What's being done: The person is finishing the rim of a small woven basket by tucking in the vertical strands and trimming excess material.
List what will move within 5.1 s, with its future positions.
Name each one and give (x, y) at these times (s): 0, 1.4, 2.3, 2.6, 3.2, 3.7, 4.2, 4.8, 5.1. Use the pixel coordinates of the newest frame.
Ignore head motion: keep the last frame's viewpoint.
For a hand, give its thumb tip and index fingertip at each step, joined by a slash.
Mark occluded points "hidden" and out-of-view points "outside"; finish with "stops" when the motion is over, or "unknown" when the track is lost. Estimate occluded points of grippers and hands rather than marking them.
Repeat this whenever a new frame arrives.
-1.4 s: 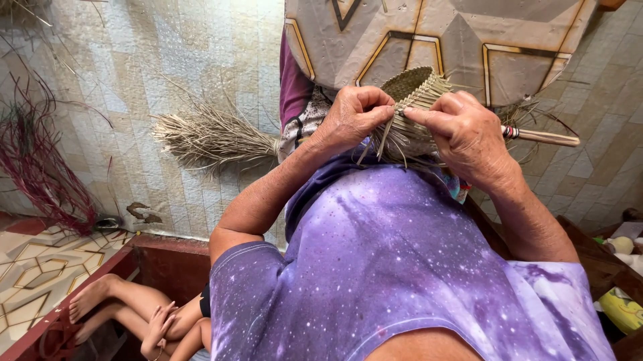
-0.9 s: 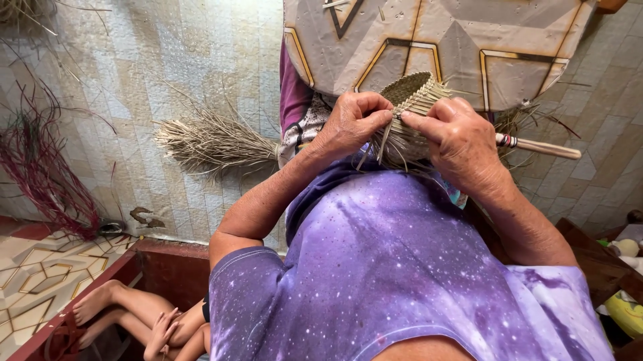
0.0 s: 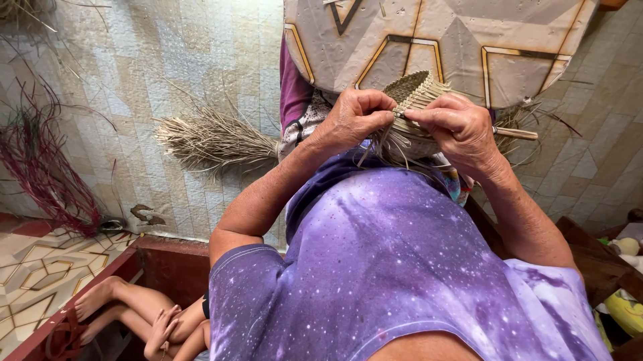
left hand: (395, 119)/(399, 118) (391, 128)/(402, 113) (404, 117)/(397, 101) (394, 106)/(394, 108) (381, 120)/(381, 119) (386, 117)/(384, 114) (393, 118)/(387, 104) (392, 105)/(389, 117) (398, 125)/(393, 119)
right hand: (419, 117)/(409, 115) (414, 114)/(413, 113) (409, 118)/(405, 117) (410, 116)/(407, 116) (408, 117)/(403, 117) (406, 117)/(402, 117) (410, 118)/(400, 117) (420, 122)/(400, 118) (431, 123)/(407, 116)

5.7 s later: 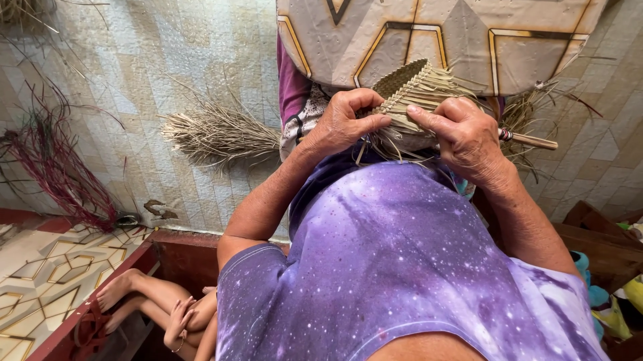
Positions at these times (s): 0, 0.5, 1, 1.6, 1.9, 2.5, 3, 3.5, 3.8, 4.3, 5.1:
wooden-handled weaving awl: (505, 135) (515, 139) (512, 139) (502, 136) (497, 135) (496, 141) (500, 140) (485, 151) (493, 140) (504, 121) (515, 116)
left hand: (392, 122)/(387, 115) (390, 112)/(388, 114) (380, 92)/(384, 111) (393, 101)/(386, 112) (380, 95)/(386, 108) (389, 113)/(390, 112) (392, 114)/(391, 113) stops
right hand: (436, 119)/(410, 113) (444, 121)/(420, 113) (441, 121)/(418, 113) (452, 118)/(446, 108) (418, 110)/(404, 103) (419, 120)/(403, 114) (423, 119)/(404, 117) (417, 117)/(399, 110) (420, 118)/(402, 115) (419, 112)/(418, 107) (422, 107)/(428, 115)

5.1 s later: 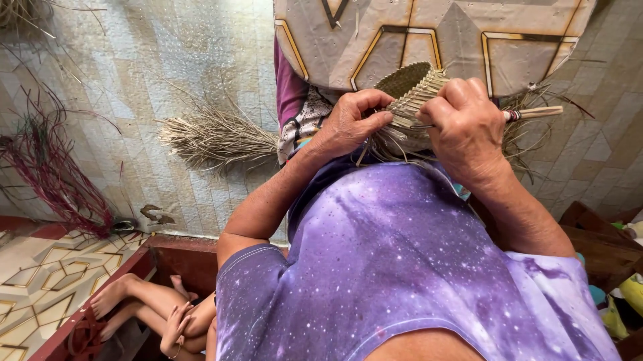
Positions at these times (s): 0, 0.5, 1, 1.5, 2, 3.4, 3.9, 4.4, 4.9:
wooden-handled weaving awl: (511, 115) hidden hidden hidden (514, 144) (493, 138) (491, 133) (492, 129) (489, 127)
left hand: (395, 117)/(395, 112) (398, 115)/(398, 114) (394, 99)/(390, 118) (387, 103)/(393, 99) (396, 110)/(399, 111) (384, 117)/(388, 120) (388, 126)/(389, 122) (387, 126)/(392, 96) (395, 123)/(384, 86)
right hand: (421, 108)/(427, 115) (406, 108)/(413, 115) (401, 107)/(411, 115) (454, 90)/(447, 85) (431, 123)/(416, 118) (415, 120)/(401, 121) (412, 119)/(403, 118) (407, 113)/(400, 112) (405, 111)/(397, 110)

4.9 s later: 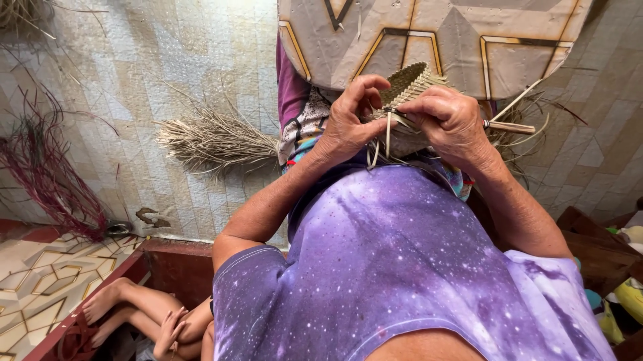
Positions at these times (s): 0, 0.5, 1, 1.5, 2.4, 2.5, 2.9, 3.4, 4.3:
wooden-handled weaving awl: (489, 124) (486, 123) (486, 124) (488, 122) (487, 116) (488, 116) (486, 117) (490, 127) (503, 140)
left hand: (396, 122)/(386, 85) (396, 114)/(391, 116) (406, 105)/(400, 95) (395, 96)/(393, 93) (381, 116)/(382, 110) (382, 116)/(382, 109) (388, 113)/(385, 104) (388, 100)/(389, 108) (392, 121)/(387, 114)
right hand: (406, 110)/(399, 108) (403, 111)/(398, 110) (403, 110)/(396, 111) (405, 111)/(398, 110) (401, 112)/(400, 110) (401, 112)/(399, 109) (402, 111)/(400, 111) (418, 115)/(395, 111) (439, 121)/(414, 112)

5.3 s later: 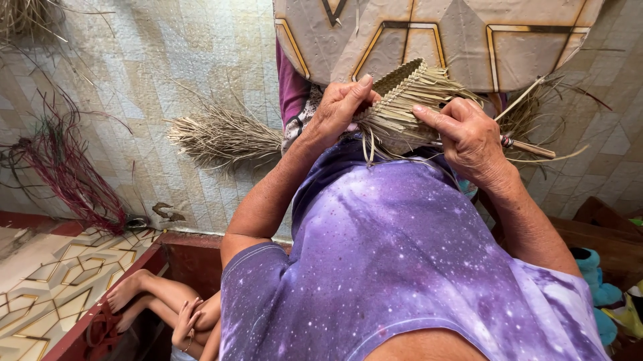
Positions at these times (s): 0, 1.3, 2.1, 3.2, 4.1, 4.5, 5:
small woven straw basket: (408, 104) (400, 104) (401, 105) (396, 104) (405, 64) (393, 39) (383, 63)
left hand: (373, 79)/(382, 108) (384, 100)/(373, 102) (367, 97)/(368, 104) (363, 92)/(358, 101) (383, 127)/(370, 19) (390, 76)/outside (357, 101)/(362, 10)
right hand: (441, 120)/(416, 110) (407, 117)/(417, 76) (403, 119)/(413, 78) (407, 120)/(413, 80) (436, 61)/(452, 17) (417, 92)/(451, 1) (409, 86)/(411, 64)

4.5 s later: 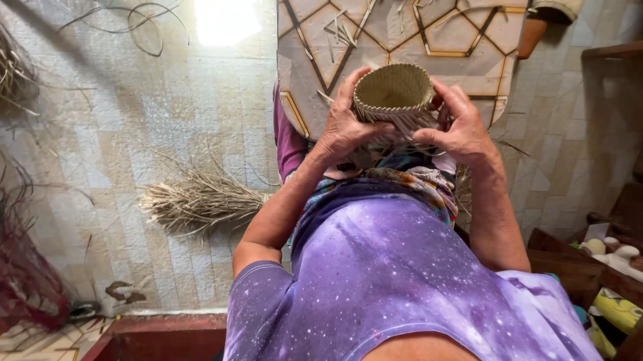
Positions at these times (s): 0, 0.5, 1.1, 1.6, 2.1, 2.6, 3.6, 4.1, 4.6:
small woven straw basket: (393, 101) (385, 119) (416, 154) (433, 145) (423, 105) stops
wooden-handled weaving awl: hidden hidden hidden hidden (524, 176) (468, 195) (351, 125) (340, 112) (324, 93)
left hand: (393, 127)/(367, 68) (370, 146)/(363, 84) (419, 180)/(401, 128) (421, 189)/(411, 114) (386, 156)/(364, 108) (429, 214)/(433, 190) (351, 151)/(353, 143) (339, 144)/(336, 134) (321, 121)/(320, 112)
right hand: (416, 137)/(429, 78) (405, 135)/(403, 120) (425, 159)/(427, 135) (452, 153)/(460, 132) (451, 141)/(487, 93) (489, 161)/(460, 155) (544, 294)/(544, 300) (536, 67)/(533, 90) unknown

